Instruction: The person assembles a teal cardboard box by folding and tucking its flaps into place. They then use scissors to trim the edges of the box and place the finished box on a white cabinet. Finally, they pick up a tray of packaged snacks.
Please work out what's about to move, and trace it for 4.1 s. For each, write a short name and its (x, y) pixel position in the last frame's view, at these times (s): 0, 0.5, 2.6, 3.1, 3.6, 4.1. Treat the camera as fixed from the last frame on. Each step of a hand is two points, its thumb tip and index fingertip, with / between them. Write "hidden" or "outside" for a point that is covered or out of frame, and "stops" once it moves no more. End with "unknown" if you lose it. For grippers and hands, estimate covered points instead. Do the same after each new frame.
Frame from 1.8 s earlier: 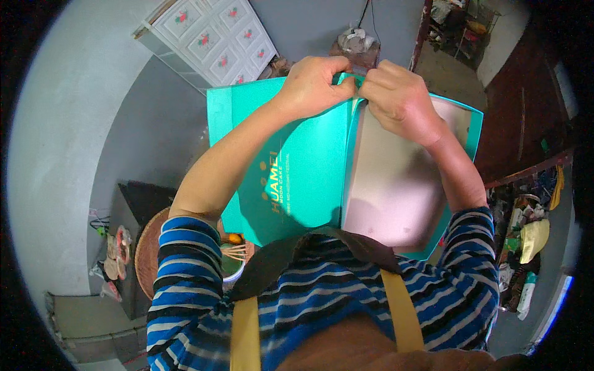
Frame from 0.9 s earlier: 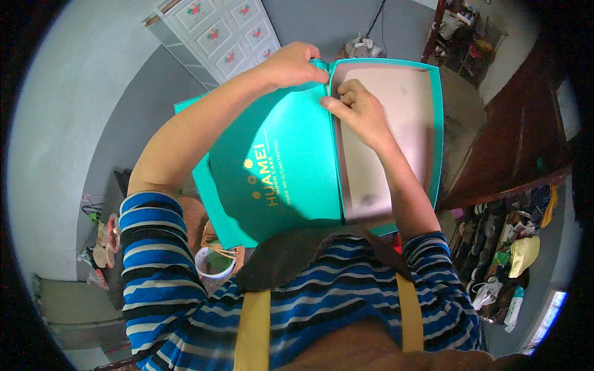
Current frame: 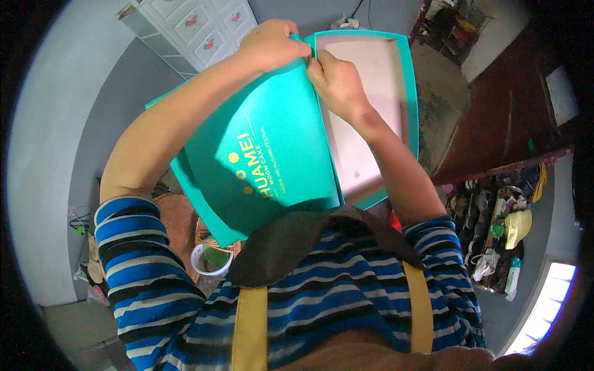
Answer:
teal cardboard mooncake box: (317, 132) (316, 134) (325, 141) (296, 143) (249, 98) (265, 134)
left hand: (303, 48)/(292, 41) (291, 51)/(285, 50) (301, 120)/(305, 104) (288, 101)/(290, 94) (203, 75)/(205, 70) (245, 119)/(246, 109)
right hand: (310, 61)/(317, 64) (309, 77)/(316, 79) (328, 151)/(330, 133) (322, 146)/(321, 134) (326, 107)/(332, 85) (262, 99)/(258, 73)

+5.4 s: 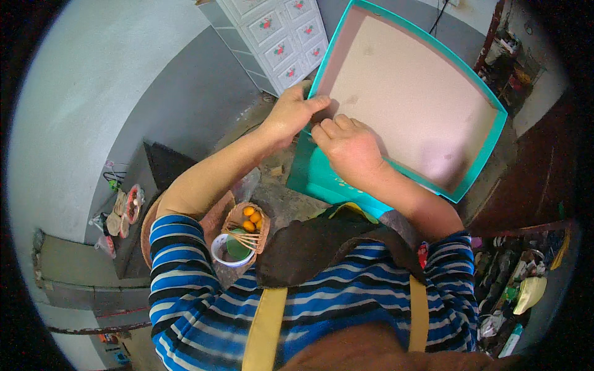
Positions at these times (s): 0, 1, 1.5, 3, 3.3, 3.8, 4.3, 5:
teal cardboard mooncake box: (394, 121) (419, 155) (418, 163) (406, 157) (381, 161) (363, 192) (359, 188) (351, 187)
left hand: (329, 99)/(329, 90) (349, 115)/(348, 96) (360, 127)/(361, 111) (376, 128)/(375, 112) (373, 122)/(378, 99) (349, 202)/(350, 188) (334, 229)/(342, 218) (320, 222)/(332, 213)
right hand: (329, 144)/(323, 134) (321, 157)/(327, 151) (325, 157)/(323, 154) (352, 160)/(358, 151) (378, 143)/(377, 134) (367, 196)/(371, 195) (357, 227)/(352, 225) (349, 223)/(346, 211)

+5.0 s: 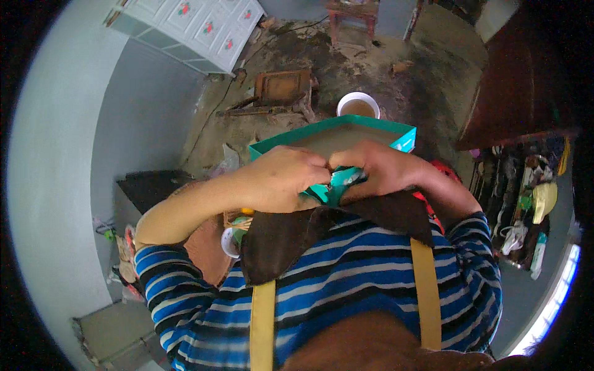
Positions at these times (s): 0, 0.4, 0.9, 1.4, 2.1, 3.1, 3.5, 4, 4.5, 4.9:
teal cardboard mooncake box: (334, 150) (327, 148) (321, 142) (350, 139) (289, 142) (281, 148) (353, 151) (321, 186) (310, 199) (326, 185)
left hand: (313, 202)/(323, 189) (317, 168)/(316, 154) (322, 158)/(309, 147) (322, 166)/(311, 148) (257, 195)/(261, 184) (350, 140)/(339, 121) (345, 156)/(347, 144) (349, 221)/(347, 209) (335, 229)/(327, 224) (313, 209)/(310, 197)
right hand: (346, 192)/(338, 180) (338, 150)/(342, 142) (333, 134)/(336, 129) (323, 147)/(326, 137) (367, 95)/(364, 97) (337, 112)/(342, 111) (361, 125)/(358, 105) (362, 218)/(362, 203) (346, 208)/(355, 201) (321, 171)/(336, 167)

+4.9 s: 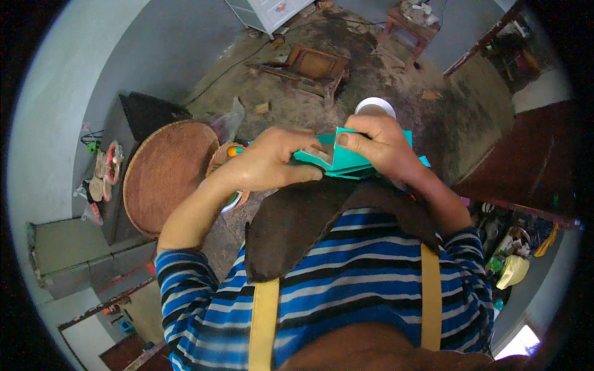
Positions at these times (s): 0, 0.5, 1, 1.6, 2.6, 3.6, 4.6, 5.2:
teal cardboard mooncake box: (342, 156) (336, 148) (355, 136) (349, 135) (340, 125) (323, 130) (347, 92) (334, 38)
left hand: (321, 174)/(321, 161) (312, 166)/(315, 154) (306, 176)/(304, 168) (303, 127)/(292, 87) (348, 163)/(345, 149) (341, 184)/(335, 173) (313, 49)/(309, 50) (186, 11)/(197, 0)
right hand: (343, 141)/(355, 145) (330, 128)/(341, 129) (339, 156)/(340, 137) (371, 114)/(368, 107) (355, 152)/(355, 149) (355, 171)/(356, 171) (404, 162)/(398, 161) (455, 134)/(441, 118)

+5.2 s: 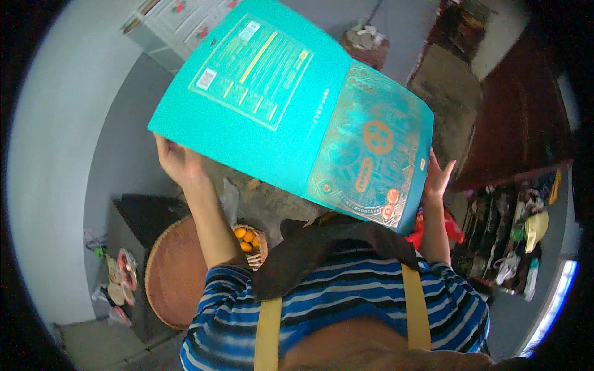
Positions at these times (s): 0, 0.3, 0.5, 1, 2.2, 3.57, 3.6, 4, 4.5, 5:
teal cardboard mooncake box: (311, 121) (313, 60) (333, 39) (269, 59) (221, 116) (454, 146) (454, 140) (433, 75) (350, 39) outside
left hand: (159, 128)/(166, 114) (164, 34)/(177, 19) outside (123, 42)/(134, 28) (167, 88)/(149, 82) (362, 202)/(356, 203) (363, 199)/(357, 200) (368, 88)/(370, 96) (287, 39)/(288, 46) outside
right hand: (442, 156)/(425, 145) (401, 136)/(390, 135) (406, 113)/(394, 109) (380, 110)/(375, 107) (256, 86)/(251, 80) (475, 155)/(475, 155) (475, 149)/(475, 149) (461, 87)/(459, 85) (389, 34)/(385, 33) outside

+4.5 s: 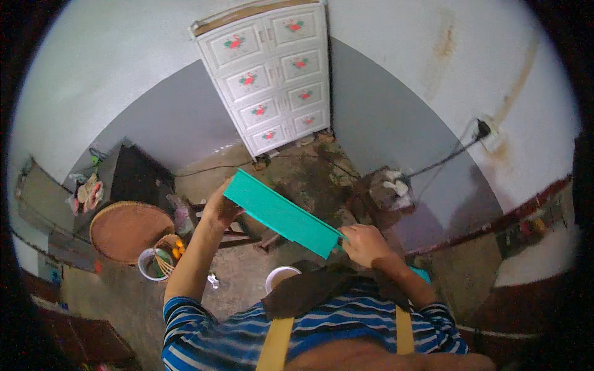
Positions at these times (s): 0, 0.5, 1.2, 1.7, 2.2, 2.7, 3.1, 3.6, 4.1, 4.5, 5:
teal cardboard mooncake box: (292, 218) (241, 29) outside outside (257, 7) (257, 11) (258, 13) stops
left hand: (231, 176)/(242, 177) (135, 46)/(145, 40) outside outside (212, 9)/(209, 14) (214, 18)/(207, 23) (214, 18)/(209, 22) (213, 19)/(210, 25) (213, 19)/(210, 27) (216, 20)/(212, 27) (239, 6)/(232, 0)
right hand: (344, 244)/(346, 237) (307, 10)/(290, 3) outside outside (266, 9)/(263, 5) (269, 21)/(264, 13) (272, 14)/(270, 7) (292, 9)/(294, 7) (295, 8)/(302, 8) stops

